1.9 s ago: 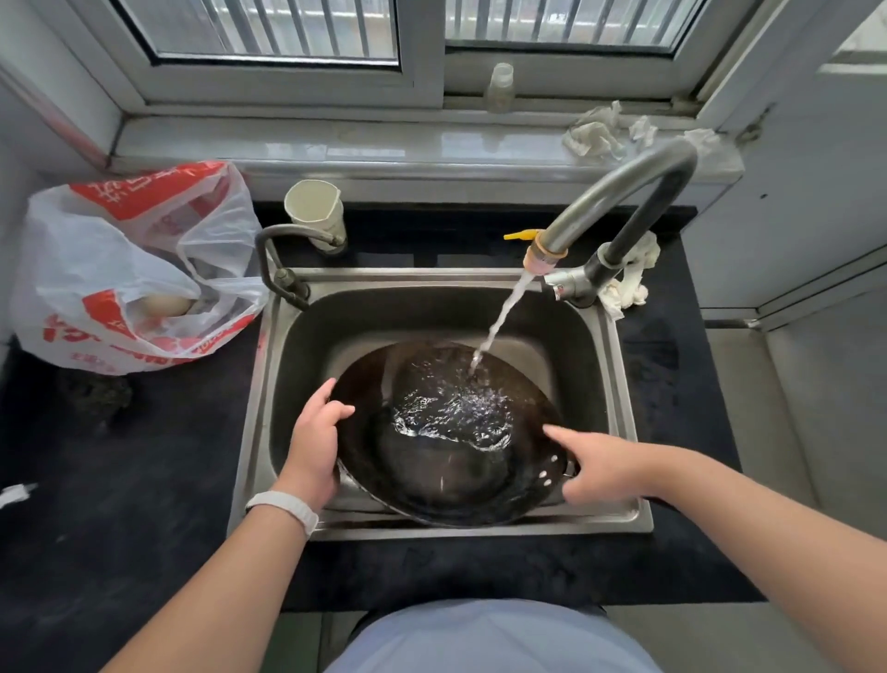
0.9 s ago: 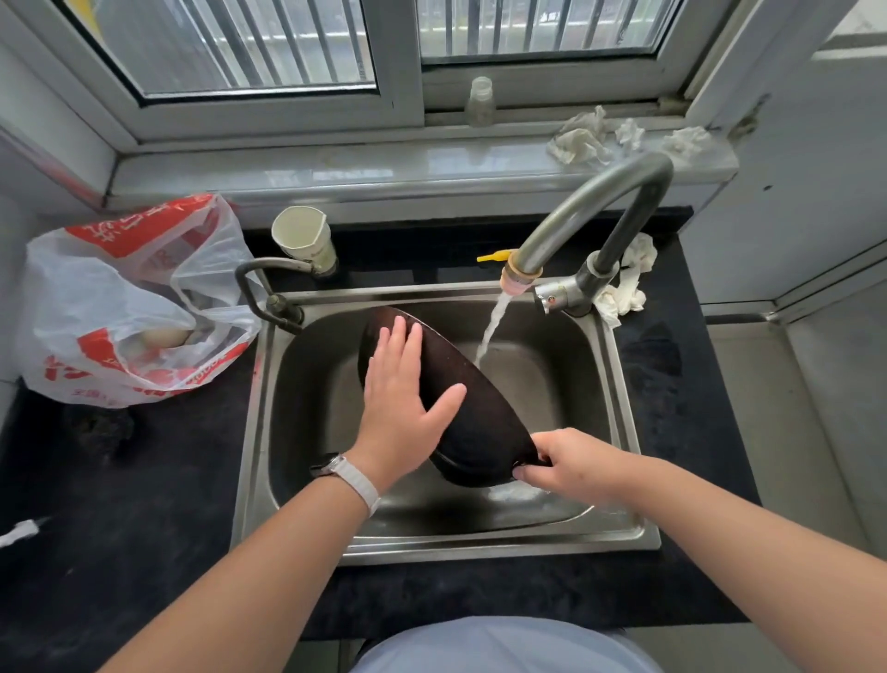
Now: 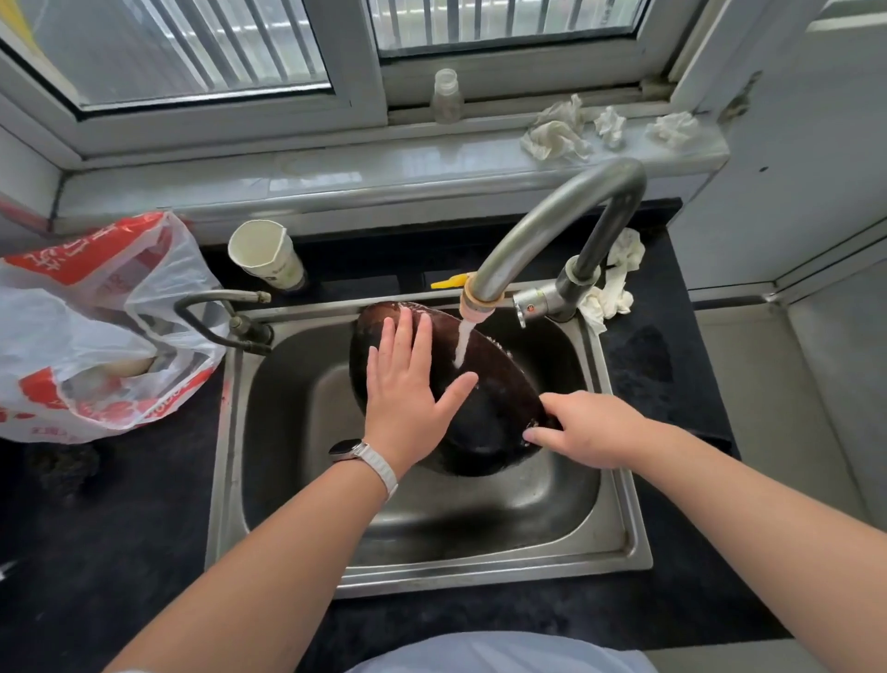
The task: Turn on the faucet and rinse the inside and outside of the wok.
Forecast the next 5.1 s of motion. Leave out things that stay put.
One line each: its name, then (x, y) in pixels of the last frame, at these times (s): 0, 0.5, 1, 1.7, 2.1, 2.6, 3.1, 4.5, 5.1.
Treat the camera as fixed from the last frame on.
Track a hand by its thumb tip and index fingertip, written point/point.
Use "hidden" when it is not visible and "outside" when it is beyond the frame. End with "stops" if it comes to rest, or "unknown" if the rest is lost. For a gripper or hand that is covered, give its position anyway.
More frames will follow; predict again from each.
black wok with long handle: (450, 390) (430, 381) (413, 384) (446, 402) (458, 415) (489, 437) (472, 435) (469, 456) (484, 432)
left hand: (469, 370)/(422, 309) (424, 357)/(371, 309) (390, 357)/(337, 315) (449, 397)/(396, 336) (455, 408)/(415, 343) (478, 420)/(442, 358) (463, 401)/(428, 348) (475, 429)/(458, 374) (472, 414)/(456, 366)
right hand: (522, 431)/(550, 431) (498, 401)/(528, 388) (472, 390)/(499, 374) (517, 449)/(548, 447) (523, 470)/(557, 473) (547, 498)/(569, 504) (526, 485)/(554, 502) (520, 488)/(524, 528) (524, 483)/(526, 504)

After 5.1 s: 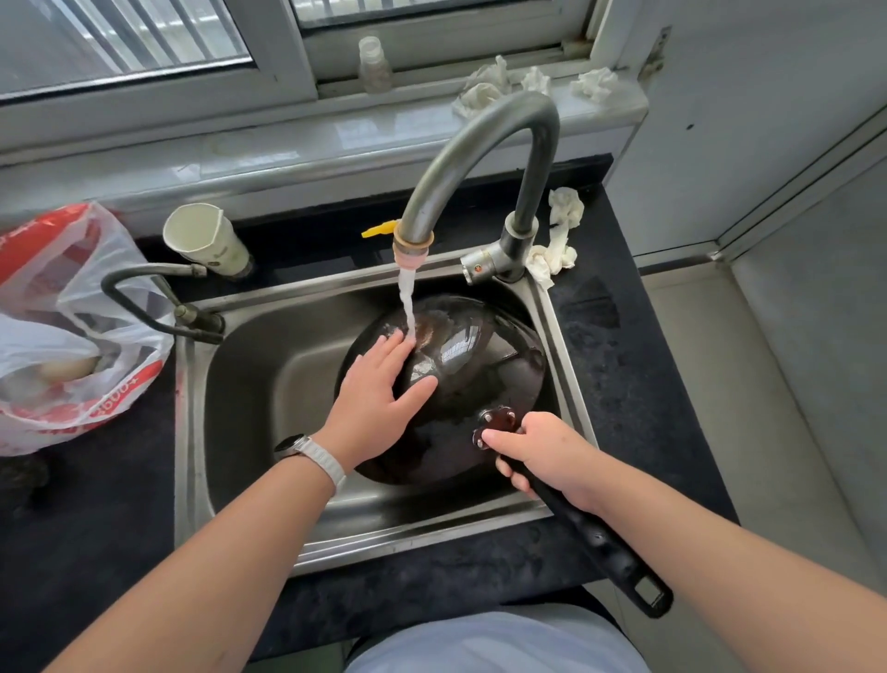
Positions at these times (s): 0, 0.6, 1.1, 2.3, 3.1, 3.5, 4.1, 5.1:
black wok with long handle: (442, 390) (426, 371) (431, 367) (451, 356) (394, 375) (340, 361) (385, 351) (442, 378)
left hand: (428, 374)/(411, 332) (433, 346)/(418, 314) (432, 337)/(418, 303) (435, 332)/(420, 296) (328, 384)/(309, 350) (281, 377)/(257, 343) (342, 331)/(332, 300) (489, 354)/(465, 298)
right hand: (484, 433)/(487, 452) (483, 410)/(488, 427) (499, 406)/(507, 441) (533, 415)/(551, 411) (485, 387)/(491, 370) (433, 370)/(444, 354) (474, 383)/(482, 382) (538, 431)/(538, 412)

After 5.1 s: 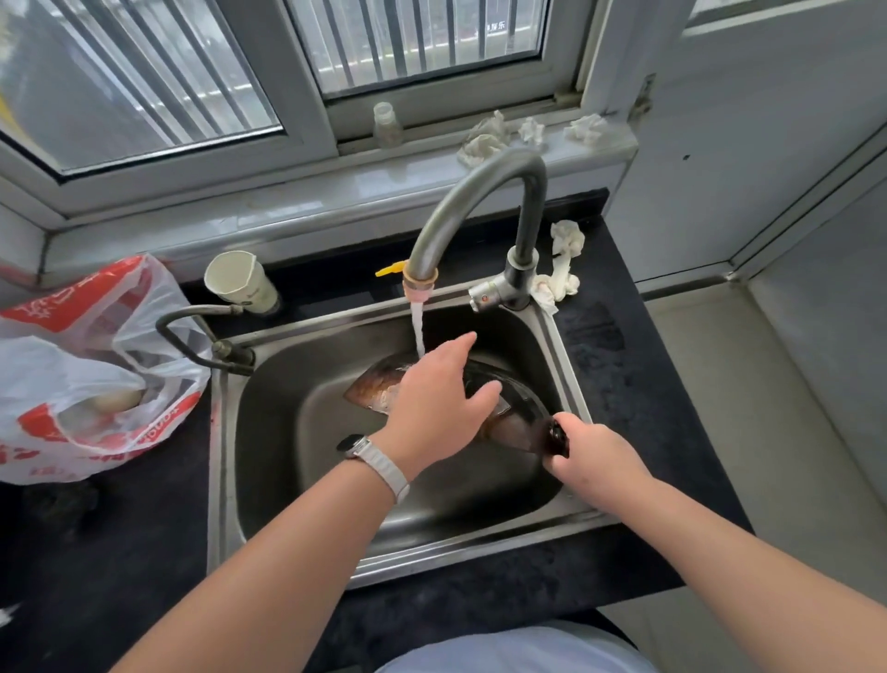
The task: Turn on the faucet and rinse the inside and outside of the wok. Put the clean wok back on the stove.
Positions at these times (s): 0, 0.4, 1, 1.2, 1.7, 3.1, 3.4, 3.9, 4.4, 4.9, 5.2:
black wok with long handle: (455, 402) (477, 389) (473, 392) (477, 399) (420, 430) (293, 459) (266, 585) outside hidden hidden hidden
left hand: (495, 377)/(472, 326) (513, 305)/(476, 279) (526, 331)/(496, 282) (517, 355)/(499, 314) (341, 437)/(327, 389) (142, 555)/(76, 504) outside outside unknown
right hand: (548, 451)/(548, 433) (556, 439)/(559, 428) (560, 440)/(560, 420) (560, 446)/(560, 422) (517, 472)/(518, 464) (476, 518)/(483, 542) (478, 563)/(477, 570) outside outside unknown

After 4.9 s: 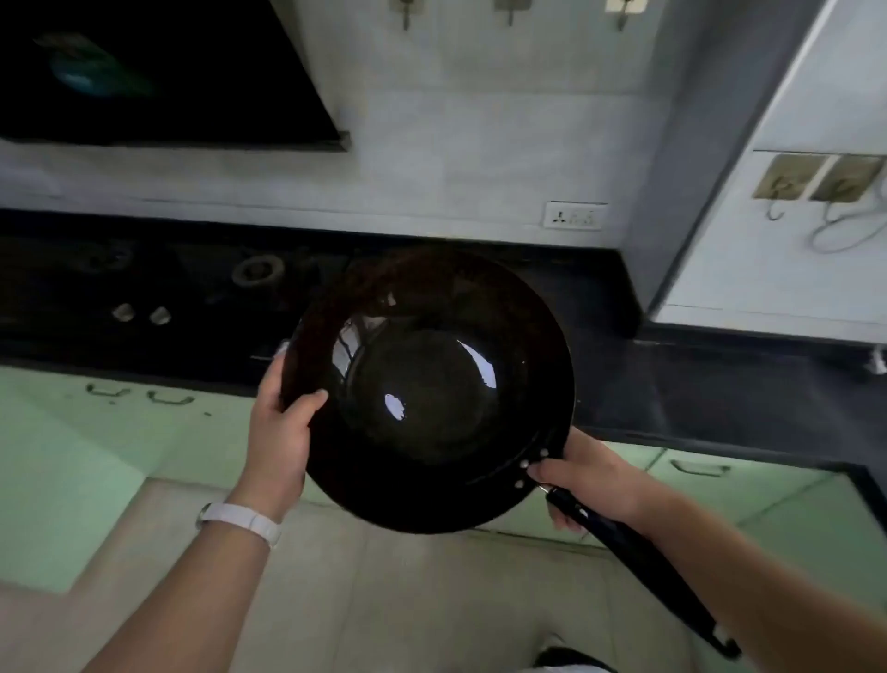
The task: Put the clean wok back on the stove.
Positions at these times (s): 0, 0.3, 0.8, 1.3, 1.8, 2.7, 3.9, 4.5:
black wok with long handle: (428, 390) (306, 389) (161, 370) outside outside outside outside outside
left hand: (322, 396)/(307, 344) (189, 414)/(159, 367) (34, 403)/outside outside outside outside outside outside
right hand: (534, 472)/(530, 455) (410, 429)/(401, 417) (269, 352)/(262, 347) (99, 393)/(91, 393) outside outside outside outside

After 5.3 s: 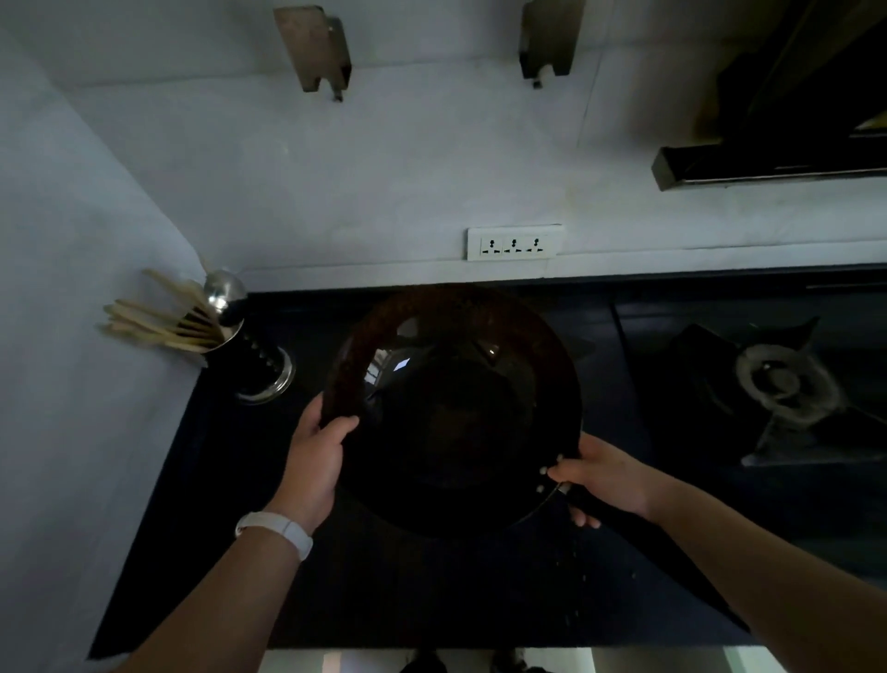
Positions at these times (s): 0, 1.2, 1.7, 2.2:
left hand: (356, 418)/(353, 388) (356, 391)/(354, 361) (355, 419)/(346, 385) (388, 419)/(392, 372)
right hand: (550, 472)/(541, 456) (601, 492)/(605, 479) (616, 452)/(625, 425) (560, 462)/(583, 436)

